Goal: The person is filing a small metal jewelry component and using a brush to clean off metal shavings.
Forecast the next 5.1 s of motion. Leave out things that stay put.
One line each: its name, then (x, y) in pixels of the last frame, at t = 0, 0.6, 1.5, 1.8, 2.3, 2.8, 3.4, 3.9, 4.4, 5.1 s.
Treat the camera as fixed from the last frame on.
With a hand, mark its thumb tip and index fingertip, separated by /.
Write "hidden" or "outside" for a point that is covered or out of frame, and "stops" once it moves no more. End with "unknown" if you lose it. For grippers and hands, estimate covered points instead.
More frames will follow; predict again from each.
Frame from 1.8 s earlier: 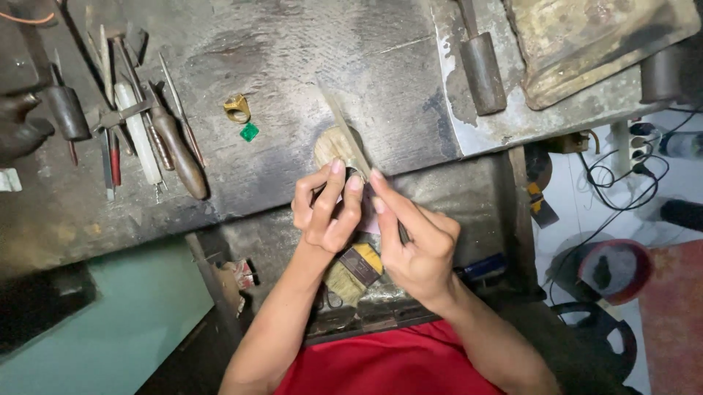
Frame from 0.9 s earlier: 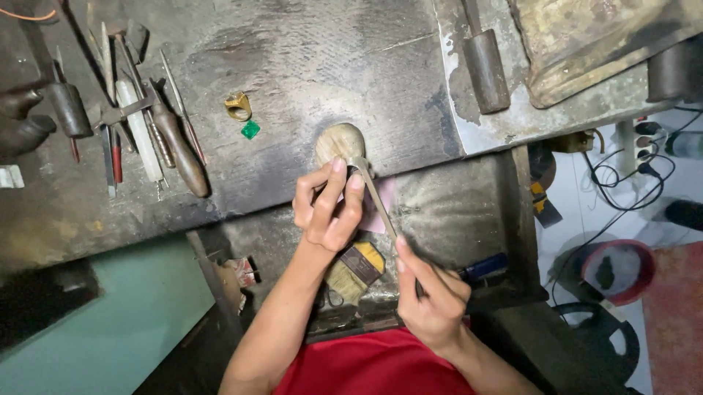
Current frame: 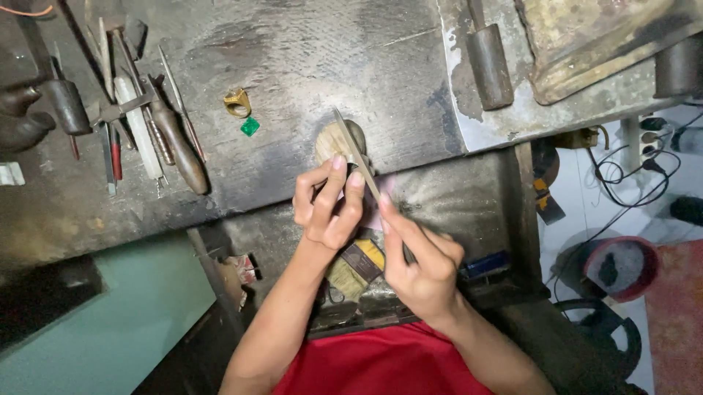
long flat metal file: (376, 193) (378, 198) (385, 198) (387, 214) (398, 244) (392, 221) (400, 249) (395, 219) (397, 242) (396, 221)
right hand: (388, 218)/(378, 197) (390, 221)/(379, 206) (398, 224)/(391, 204) (394, 229)/(394, 214) (401, 256)/(404, 243) (399, 244)/(403, 227) (403, 265)/(406, 249) (399, 238)/(403, 218) (401, 258)/(404, 243) (405, 242)/(406, 227)

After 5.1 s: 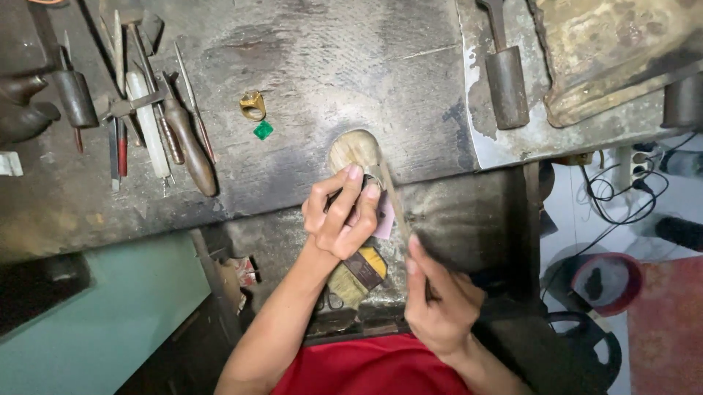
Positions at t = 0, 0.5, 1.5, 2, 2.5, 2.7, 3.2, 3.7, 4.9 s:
long flat metal file: (406, 235) (408, 257) (408, 262) (384, 186) (410, 259) (406, 239) (414, 209) (400, 233) (403, 228)
right hand: (414, 256)/(416, 242) (415, 275)/(418, 261) (414, 281)/(417, 265) (398, 219)/(392, 194) (416, 279)/(418, 263) (413, 263)/(414, 244) (424, 249)/(427, 230) (405, 251)/(408, 236) (410, 250)/(415, 237)

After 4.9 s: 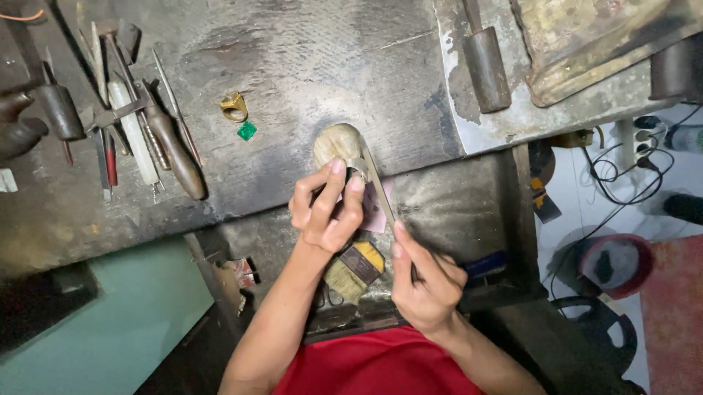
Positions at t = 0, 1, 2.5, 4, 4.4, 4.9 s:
long flat metal file: (390, 219) (363, 164) (387, 205) (411, 141) (409, 152) (399, 146)
silver square-top ring: (356, 169) (354, 171) (357, 171) (357, 176) (356, 211) (347, 236)
left hand: (356, 173)/(355, 182) (361, 179)/(360, 185) (354, 172)/(357, 183) (355, 188)/(361, 185) (355, 216)/(345, 222) (344, 252)/(320, 233)
right hand: (398, 241)/(402, 227) (380, 198)/(370, 180) (399, 229)/(400, 215) (411, 167)/(405, 152) (452, 221)/(447, 220) (351, 290)/(360, 267)

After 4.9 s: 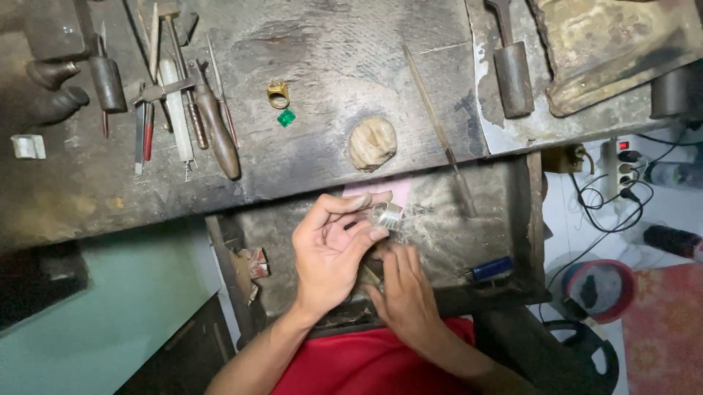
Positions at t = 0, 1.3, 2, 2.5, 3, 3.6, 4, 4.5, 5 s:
silver square-top ring: (387, 216) (368, 224) (364, 218) (357, 226) (366, 224) (373, 229) (377, 232) stops
small yellow-handled paintbrush: (371, 274) (429, 210) (441, 245) (416, 222) (371, 274) (370, 267) stops
left hand: (383, 231)/(362, 211) (364, 224)/(358, 209) (365, 223)/(346, 200) (365, 226)/(343, 204) (370, 235)/(351, 209) (364, 231)/(355, 209) (369, 231)/(367, 204) (371, 229)/(369, 211) (374, 225)/(376, 216)
right hand: (367, 284)/(379, 260) (439, 221)/(449, 197) (448, 243)/(489, 246) (420, 231)/(432, 202) (369, 269)/(370, 247) (380, 241)/(390, 223) (387, 232)/(393, 222) (387, 235)/(395, 229) (386, 235)/(395, 231)

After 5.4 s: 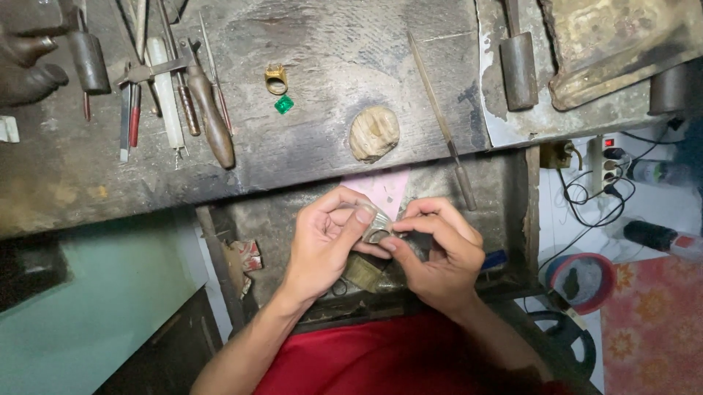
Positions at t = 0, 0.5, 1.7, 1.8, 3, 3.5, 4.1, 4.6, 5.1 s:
silver square-top ring: (378, 227) (378, 220) (387, 198) (387, 197) (420, 166) (410, 163) (399, 178) stops
left hand: (367, 208)/(375, 213) (368, 204)/(380, 207) (384, 211)/(380, 182) (386, 213)/(381, 186) (386, 185)/(373, 164) (403, 171)/(397, 172) (382, 186)/(368, 155) (382, 177)/(393, 172) (394, 180)/(398, 176)
right hand: (381, 231)/(394, 224) (378, 229)/(392, 209) (391, 211)/(402, 185) (392, 210)/(404, 184) (422, 182)/(443, 154) (409, 182)/(424, 158) (391, 180)/(391, 167) (398, 175)/(410, 160) (400, 178)/(416, 168)

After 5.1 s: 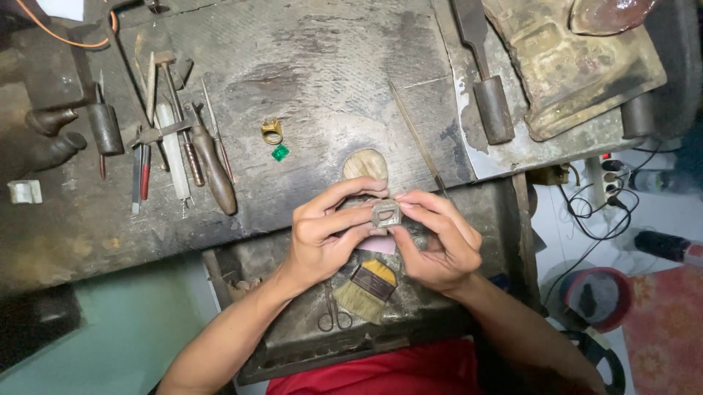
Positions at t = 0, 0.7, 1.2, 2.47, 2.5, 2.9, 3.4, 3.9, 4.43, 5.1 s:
left hand: (379, 220)/(383, 215) (377, 219)/(374, 226) (381, 230)/(372, 225) (385, 233)/(370, 221) (385, 233)/(369, 221) (383, 233)/(369, 221) (381, 232)/(367, 220) (378, 233)/(368, 220) (378, 228)/(369, 217) (376, 225)/(370, 214)

